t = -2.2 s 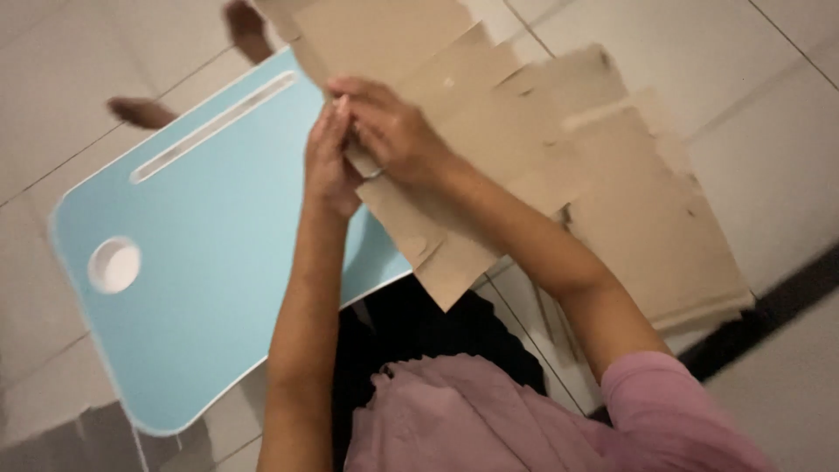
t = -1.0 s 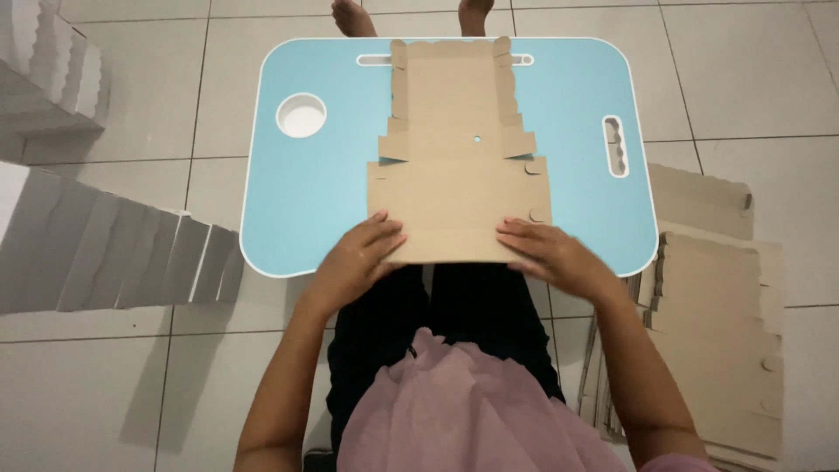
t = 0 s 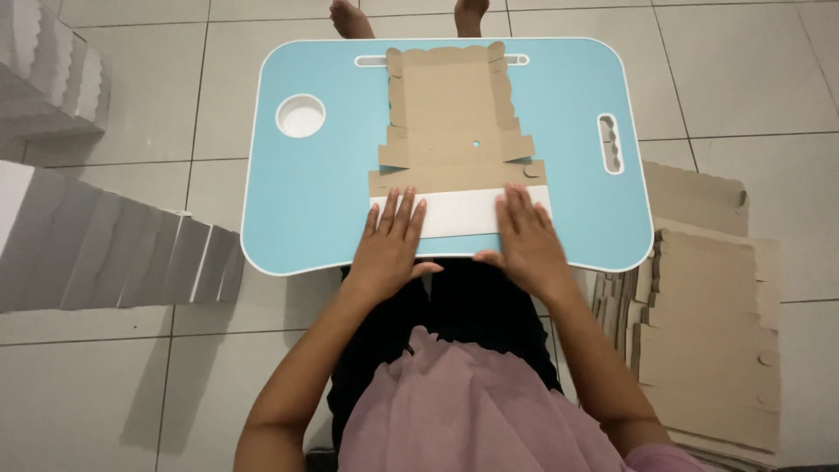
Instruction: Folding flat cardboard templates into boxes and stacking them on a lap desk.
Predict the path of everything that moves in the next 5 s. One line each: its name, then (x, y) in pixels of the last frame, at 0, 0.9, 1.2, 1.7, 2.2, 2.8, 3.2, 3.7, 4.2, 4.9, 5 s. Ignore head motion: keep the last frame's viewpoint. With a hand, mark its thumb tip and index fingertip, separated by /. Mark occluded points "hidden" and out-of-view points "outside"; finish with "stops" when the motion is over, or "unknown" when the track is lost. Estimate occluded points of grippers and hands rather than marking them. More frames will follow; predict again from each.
brown and white cardboard box template: (455, 149) (443, 158) (436, 142) stops
left hand: (441, 271)/(422, 202) (380, 170)/(360, 142) (379, 151)/(375, 120) (454, 177)/(441, 141) (454, 181)/(437, 137) (428, 132)/(404, 100) (425, 129)/(403, 100) (412, 129)/(388, 101) (458, 167)/(446, 133) (416, 133)/(406, 102) (414, 134)/(406, 102)
right hand: (475, 256)/(501, 198) (520, 139)/(537, 114) (499, 118)/(518, 96) (446, 146)/(436, 125) (441, 93)/(437, 80) (423, 112)/(427, 97) (436, 110)/(444, 91) (416, 126)/(425, 101) (447, 115)/(466, 87) (422, 151)/(426, 122) (432, 155)/(433, 128)

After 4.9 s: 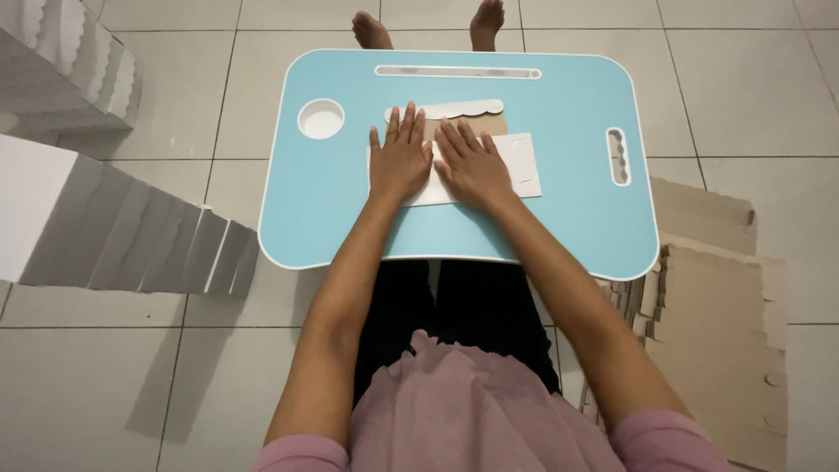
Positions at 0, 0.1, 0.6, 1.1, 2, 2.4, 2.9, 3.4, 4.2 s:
brown and white cardboard box template: (448, 151) (448, 150) (445, 152) (444, 148) (450, 151) (452, 147) (461, 175) (458, 164) (458, 151)
left hand: (429, 143)/(420, 113) (427, 143)/(420, 113) (427, 144)/(419, 115) (417, 141)/(406, 113) (431, 189)/(414, 143) (415, 150)/(416, 137) (435, 259)/(432, 252) (399, 252)/(385, 203) (391, 234)/(394, 231)
right hand: (434, 160)/(439, 132) (444, 164)/(446, 139) (439, 141)/(435, 109) (444, 134)/(456, 105) (468, 176)/(470, 137) (485, 141)/(483, 138) (479, 256)/(472, 247) (515, 230)/(508, 193) (534, 215)/(528, 221)

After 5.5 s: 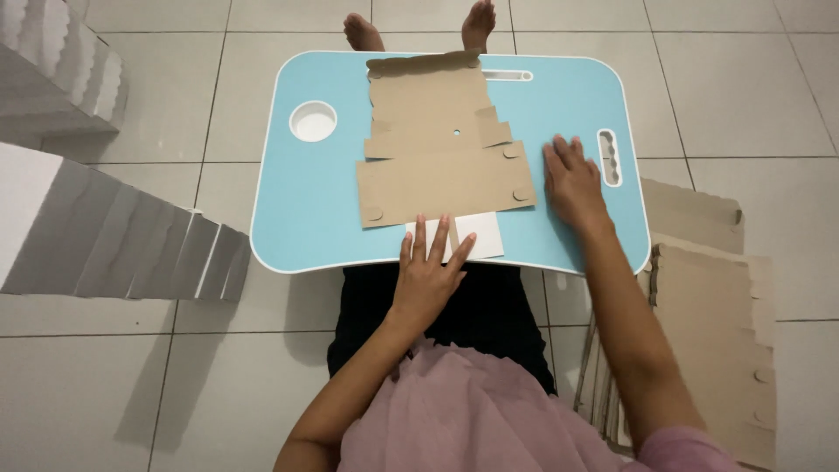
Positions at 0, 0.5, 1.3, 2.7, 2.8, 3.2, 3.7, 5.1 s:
brown and white cardboard box template: (442, 155) (434, 154) (435, 157) (455, 191) stops
left hand: (462, 271)/(476, 234) (457, 265)/(476, 236) (395, 166)/(389, 133) (457, 212)/(450, 181) (457, 213)/(450, 180) (457, 211)/(450, 180) (376, 129)/(373, 108) (452, 222)/(435, 185)
right hand: (549, 171)/(546, 149) (472, 153)/(471, 127) (456, 159)/(464, 134) (483, 88)/(473, 74) (488, 87)/(485, 66) (495, 104)/(491, 77) (437, 121)/(467, 94) (463, 226)/(478, 188)

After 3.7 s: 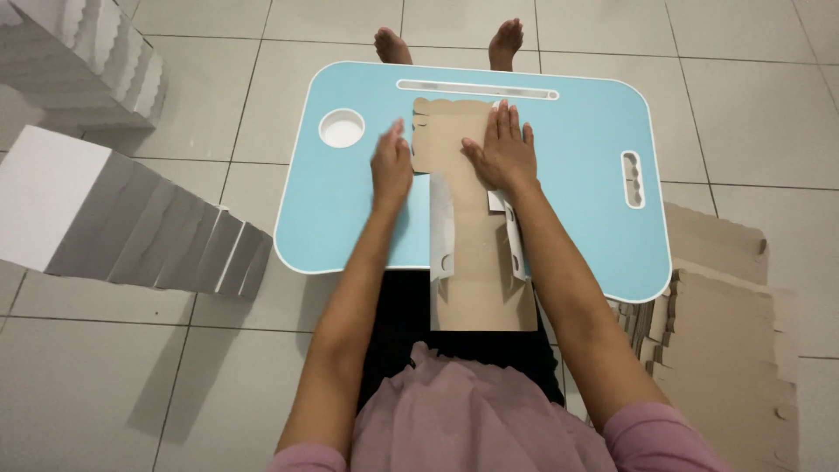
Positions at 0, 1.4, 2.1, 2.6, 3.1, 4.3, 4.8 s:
brown and white cardboard box template: (472, 206) (473, 204) (474, 185) (473, 185) (473, 184) (461, 164) (464, 164)
left hand: (402, 141)/(401, 121) (473, 239)/(457, 200) (460, 309)/(450, 249) (464, 297)/(453, 255) (455, 253)/(448, 235) (484, 241)/(480, 220) (489, 249)/(493, 227)
right hand: (463, 137)/(494, 112) (483, 242)/(500, 205) (497, 303)/(514, 241) (492, 298)/(500, 264) (499, 258)/(499, 245) (506, 233)/(510, 204) (492, 226)/(499, 210)

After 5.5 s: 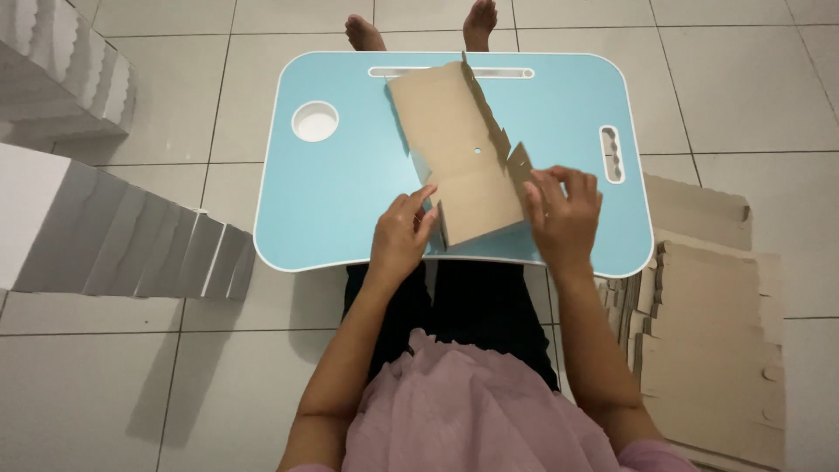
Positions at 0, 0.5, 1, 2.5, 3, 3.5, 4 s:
brown and white cardboard box template: (459, 155) (466, 157) (462, 159) (447, 132) stops
left hand: (434, 213)/(433, 184) (442, 228)/(429, 197) (452, 220)/(433, 191) (486, 138)/(484, 132) (489, 155)/(487, 146) (485, 163)/(493, 162) (400, 148)/(401, 127)
right hand: (530, 179)/(535, 176) (464, 238)/(465, 212) (461, 239)/(460, 224) (508, 156)/(505, 166) (505, 155)/(504, 166) (491, 144)/(502, 150) (504, 133)/(504, 140)

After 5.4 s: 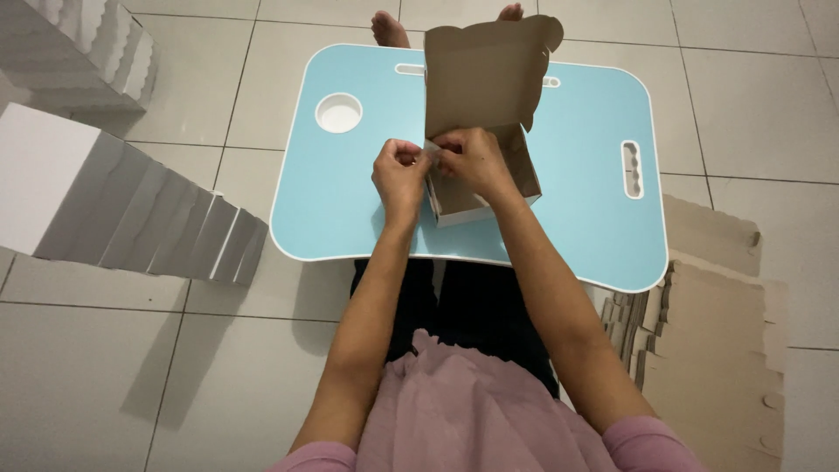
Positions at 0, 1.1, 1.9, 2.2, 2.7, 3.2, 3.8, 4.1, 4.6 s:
brown and white cardboard box template: (480, 128) (482, 132) (477, 132) (472, 147) (467, 144) (448, 147) (444, 127) (444, 127) (440, 134)
left hand: (428, 157)/(418, 155) (420, 150)/(418, 147) (429, 112)/(420, 80) (438, 101)/(426, 113) (528, 153)/(504, 141) (497, 129)/(496, 116) (496, 136)/(492, 126) (495, 135)/(494, 127) (501, 146)/(494, 138)
right hand: (443, 156)/(437, 147) (435, 164)/(428, 155) (538, 86)/(534, 66) (528, 106)/(529, 113) (499, 116)/(519, 98) (486, 147)/(494, 134) (507, 134)/(506, 130) (505, 135)/(504, 129) (501, 145)/(507, 137)

